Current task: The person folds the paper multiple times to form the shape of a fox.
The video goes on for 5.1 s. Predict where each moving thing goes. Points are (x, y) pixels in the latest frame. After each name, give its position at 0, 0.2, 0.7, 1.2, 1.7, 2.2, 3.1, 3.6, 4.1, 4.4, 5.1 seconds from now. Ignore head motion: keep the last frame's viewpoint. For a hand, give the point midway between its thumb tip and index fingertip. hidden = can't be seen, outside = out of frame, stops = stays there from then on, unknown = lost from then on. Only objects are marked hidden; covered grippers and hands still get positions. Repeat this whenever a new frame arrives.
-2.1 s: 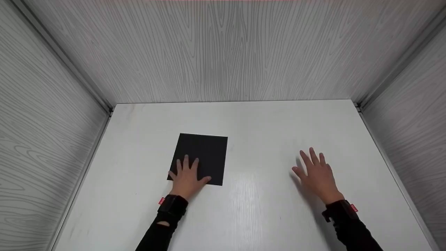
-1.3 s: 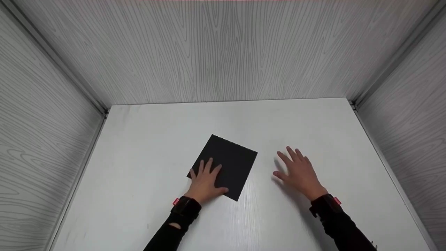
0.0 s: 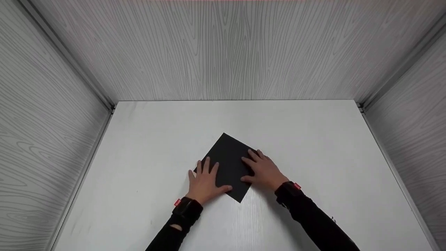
black origami paper: (231, 166) (236, 166) (247, 167) (255, 168) (254, 168) (253, 163) stops
left hand: (222, 171) (224, 171) (230, 171) (238, 175) (238, 177) (238, 171) (243, 170) stops
right hand: (239, 165) (244, 165) (255, 168) (262, 169) (262, 168) (261, 164) (260, 161) (257, 155) (249, 135) (246, 131) (244, 135)

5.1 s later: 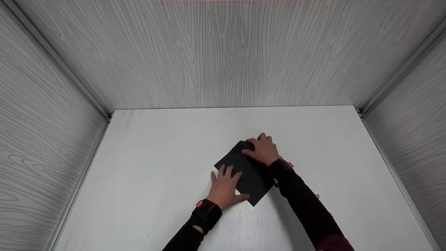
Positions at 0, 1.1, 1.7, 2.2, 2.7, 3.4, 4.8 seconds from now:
left hand: (242, 180) (242, 180) (241, 182) (240, 184) (235, 187) (236, 188) unknown
right hand: (242, 142) (248, 149) (250, 173) (251, 179) (250, 183) (251, 184) (247, 180)

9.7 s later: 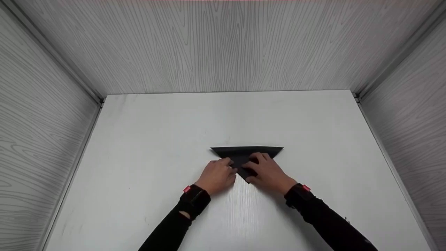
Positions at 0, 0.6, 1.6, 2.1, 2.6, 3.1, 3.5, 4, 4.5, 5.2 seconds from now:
left hand: (232, 169) (235, 153) (232, 154) (223, 153) (216, 153) (213, 154) (212, 150) (231, 155) stops

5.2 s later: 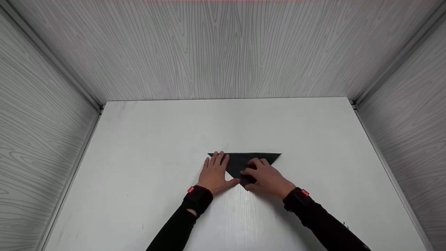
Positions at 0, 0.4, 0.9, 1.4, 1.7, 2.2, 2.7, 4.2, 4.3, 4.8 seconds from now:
right hand: (241, 176) (237, 159) (232, 149) (231, 151) (233, 150) (245, 149) (254, 150) (284, 151) (284, 152) (262, 145)

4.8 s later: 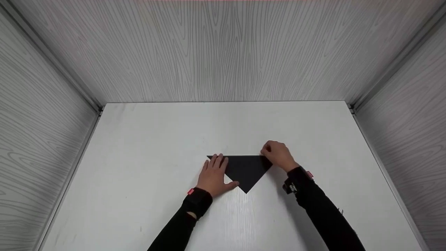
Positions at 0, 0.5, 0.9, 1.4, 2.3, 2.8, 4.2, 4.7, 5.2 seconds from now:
right hand: (261, 148) (240, 154) (246, 153) (265, 152) (274, 150) (248, 155) stops

